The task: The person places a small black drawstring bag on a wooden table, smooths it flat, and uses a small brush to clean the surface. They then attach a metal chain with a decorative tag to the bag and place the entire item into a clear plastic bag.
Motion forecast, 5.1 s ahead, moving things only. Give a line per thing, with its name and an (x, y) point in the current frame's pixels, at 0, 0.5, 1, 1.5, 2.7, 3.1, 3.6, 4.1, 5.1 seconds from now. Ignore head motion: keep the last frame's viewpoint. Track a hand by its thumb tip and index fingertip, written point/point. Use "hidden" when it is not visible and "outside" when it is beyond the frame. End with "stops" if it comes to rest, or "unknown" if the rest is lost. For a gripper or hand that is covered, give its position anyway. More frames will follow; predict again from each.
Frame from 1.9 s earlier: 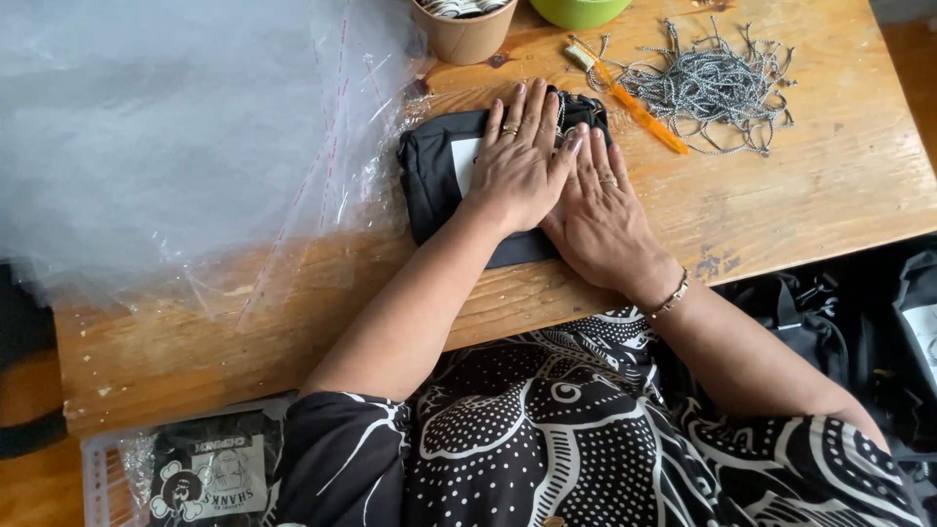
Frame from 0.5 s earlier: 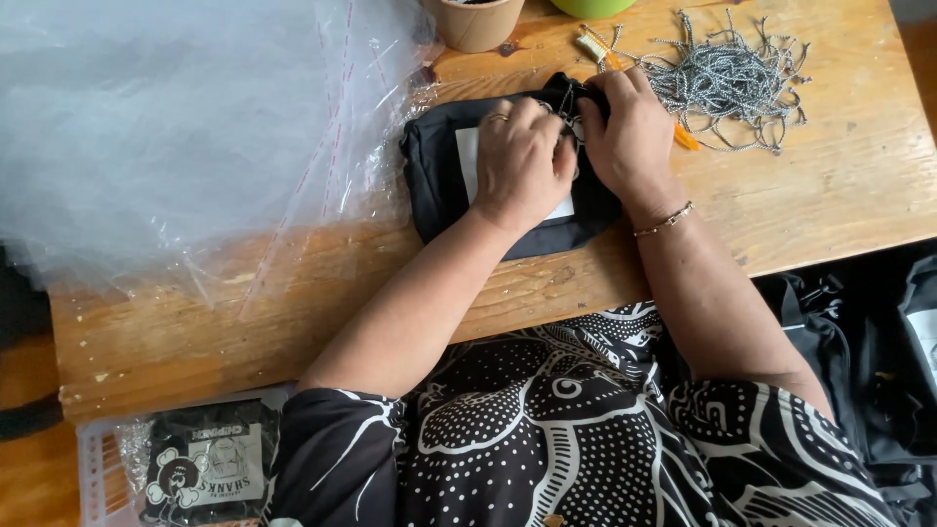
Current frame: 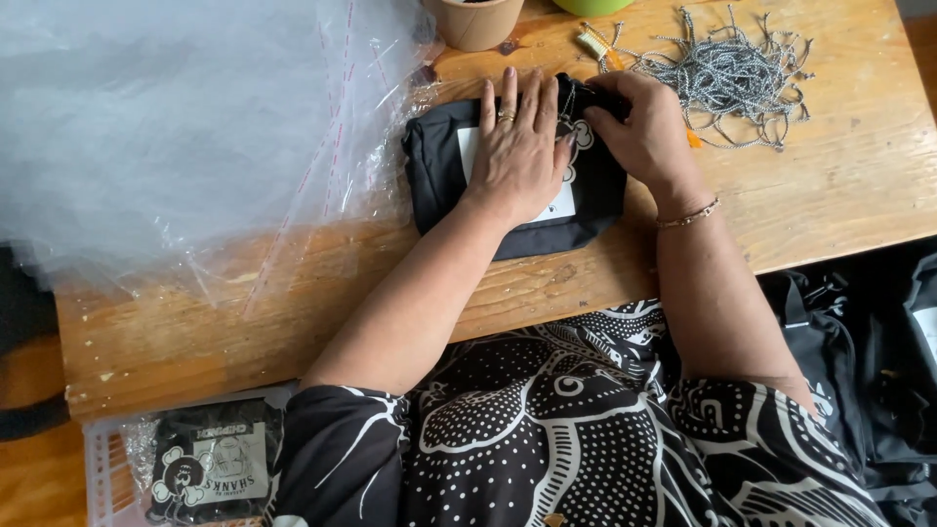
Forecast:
skull and crossbones tag: (571, 142) (577, 142) (577, 142) (577, 142) (577, 142) (572, 141) (569, 141) (553, 112) (521, 108)
orange toothbrush: (612, 63) (612, 63) (612, 63) (612, 63) (612, 63) (612, 63) (640, 79) (635, 67) (640, 110)
left hand: (573, 136)/(554, 77) (583, 143)/(573, 79) (582, 145)/(570, 78) (580, 145)/(568, 80) (568, 136)/(576, 85) (566, 139)/(577, 108) (603, 177)/(581, 67) (582, 179)/(570, 142) (588, 200)/(552, 106)
right hand: (592, 114)/(588, 86) (598, 123)/(593, 86) (598, 120)/(597, 92) (594, 123)/(596, 95) (555, 197)/(580, 136) (564, 195)/(578, 138) (653, 102)/(659, 93) (643, 80)/(659, 78) (640, 113)/(651, 108)

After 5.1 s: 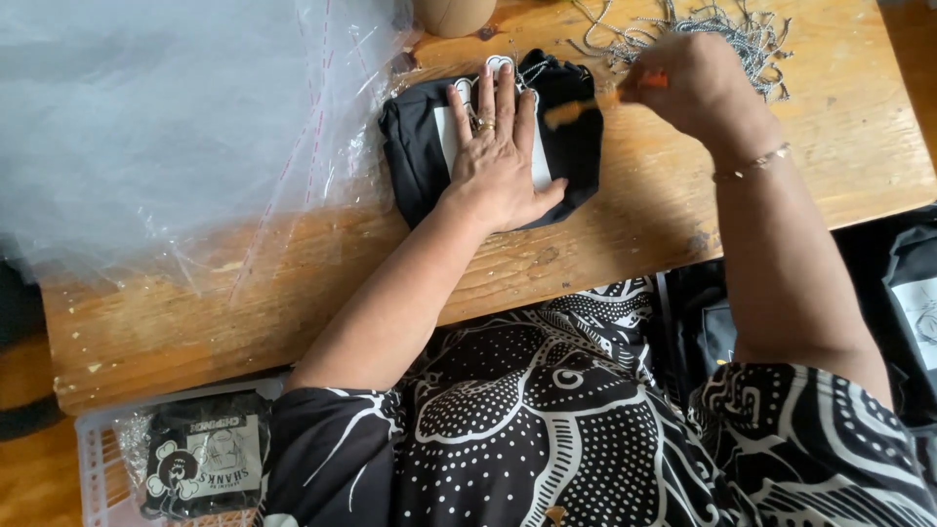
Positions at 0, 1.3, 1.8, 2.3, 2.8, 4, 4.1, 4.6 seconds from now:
orange toothbrush: (618, 92) (643, 48) (612, 114) (616, 100) (634, 41) (605, 111) (622, 166) (608, 136)
left hand: (568, 183)/(530, 90) (579, 178)/(522, 82) (581, 180)/(521, 82) (580, 178)/(522, 81) (582, 175)/(521, 82) (589, 166)/(521, 79) stops
right hand: (617, 95)/(628, 89) (660, 62)/(670, 55) (630, 128)/(629, 123) (631, 107)/(625, 104) (660, 58)/(667, 44) (629, 122)/(631, 122) (642, 163)/(651, 165) (628, 143)/(639, 142)

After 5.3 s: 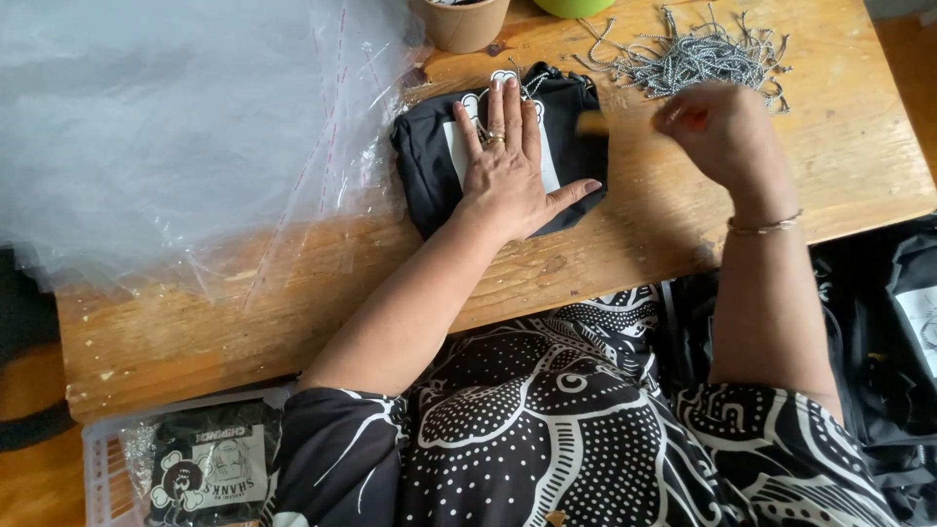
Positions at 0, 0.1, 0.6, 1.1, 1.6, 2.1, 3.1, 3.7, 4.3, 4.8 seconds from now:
orange toothbrush: (644, 120) (655, 92) (629, 160) (638, 103) (609, 157) (610, 136) (635, 145) (637, 100) (613, 151) (624, 145)
right hand: (655, 124)/(656, 123) (671, 103)/(677, 90) (641, 160)/(636, 157) (648, 110)/(651, 96) (624, 158)/(621, 153) (624, 133)/(620, 128) (648, 144)/(646, 138) (653, 107)/(656, 92) (624, 154)/(623, 148) (638, 145)/(636, 139)

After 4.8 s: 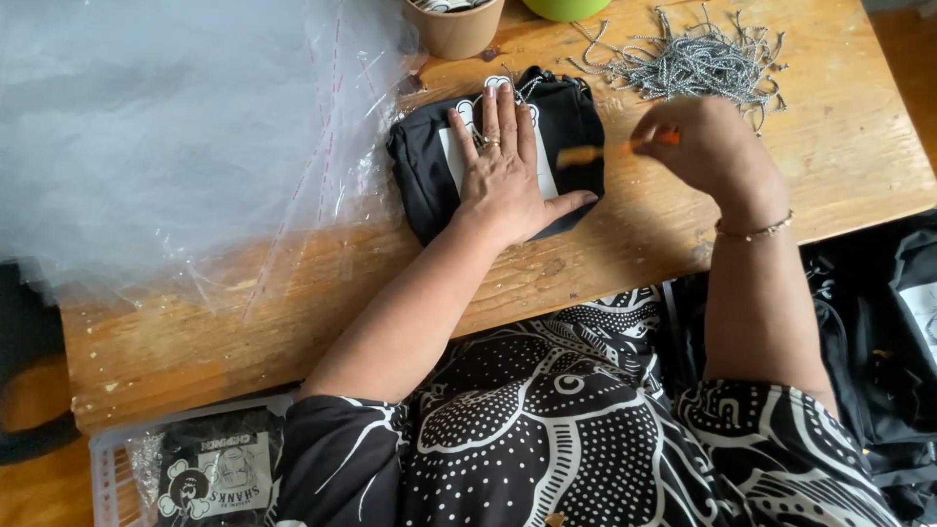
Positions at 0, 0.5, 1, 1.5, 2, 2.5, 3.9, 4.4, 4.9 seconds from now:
skull and crossbones tag: (495, 110) (495, 110) (495, 109) (494, 109) (495, 109) (495, 107) (562, 144) (578, 142) (571, 141)
orange toothbrush: (621, 148) (637, 97) (644, 99) (642, 112) (624, 138) (659, 76) (619, 44) stops
left hand: (595, 196)/(524, 100) (596, 195)/(523, 99) (595, 194)/(524, 99) (595, 195)/(524, 100) (596, 196)/(524, 99) (597, 192)/(524, 98) (581, 147)/(537, 110) (550, 142)/(543, 118) (569, 176)/(558, 120)
right hand: (635, 147)/(632, 142) (659, 105)/(662, 93) (664, 108)/(670, 93) (657, 118)/(658, 104) (639, 139)/(641, 130) (676, 92)/(685, 86) (566, 76)/(596, 97) (570, 79)/(596, 99) (578, 76)/(612, 99)

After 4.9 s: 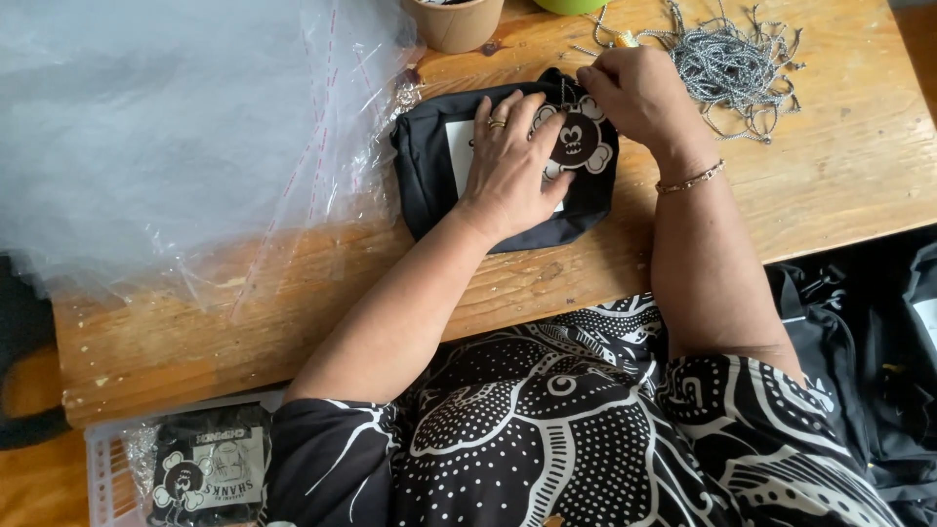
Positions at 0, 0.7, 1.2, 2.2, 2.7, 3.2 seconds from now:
black pouch with white patch: (505, 165) (506, 165) (505, 165) (504, 161) (514, 151) (513, 147)
left hand: (571, 177)/(561, 118) (580, 176)/(545, 130) (577, 177)/(541, 115) (574, 175)/(537, 110) (582, 172)/(525, 87) (578, 170)/(518, 94)
right hand: (583, 73)/(618, 98) (584, 76)/(613, 103) (602, 61)/(606, 99) (588, 85)/(607, 109) (602, 76)/(607, 81) (609, 47)/(622, 57)

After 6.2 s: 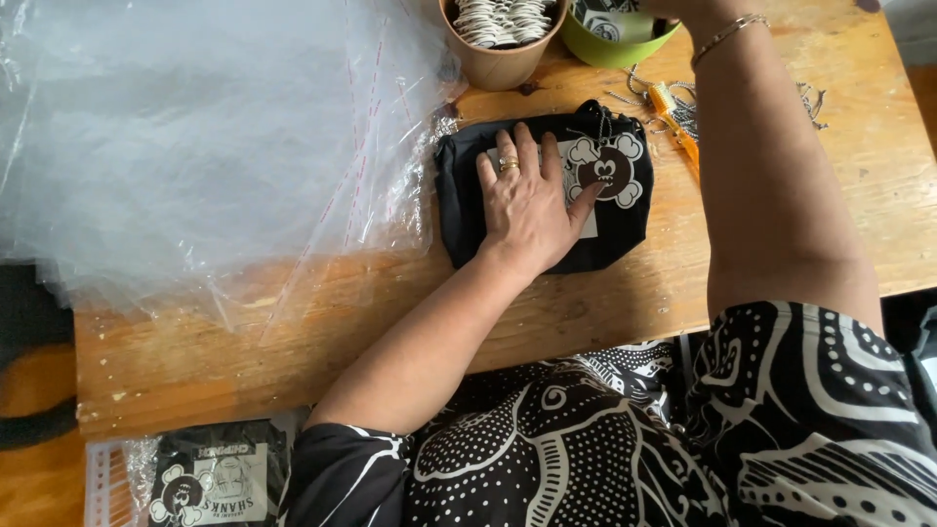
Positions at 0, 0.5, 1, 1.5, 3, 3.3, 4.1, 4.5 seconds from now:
small black label with white lettering: hidden hidden hidden (559, 129) (532, 240) stops
left hand: (600, 189)/(546, 141) (595, 192)/(543, 143) (592, 162)/(546, 133) (538, 111)/(521, 88) (520, 238)/(492, 195) (509, 248)/(489, 201) (511, 233)/(489, 198) (514, 242)/(490, 196)

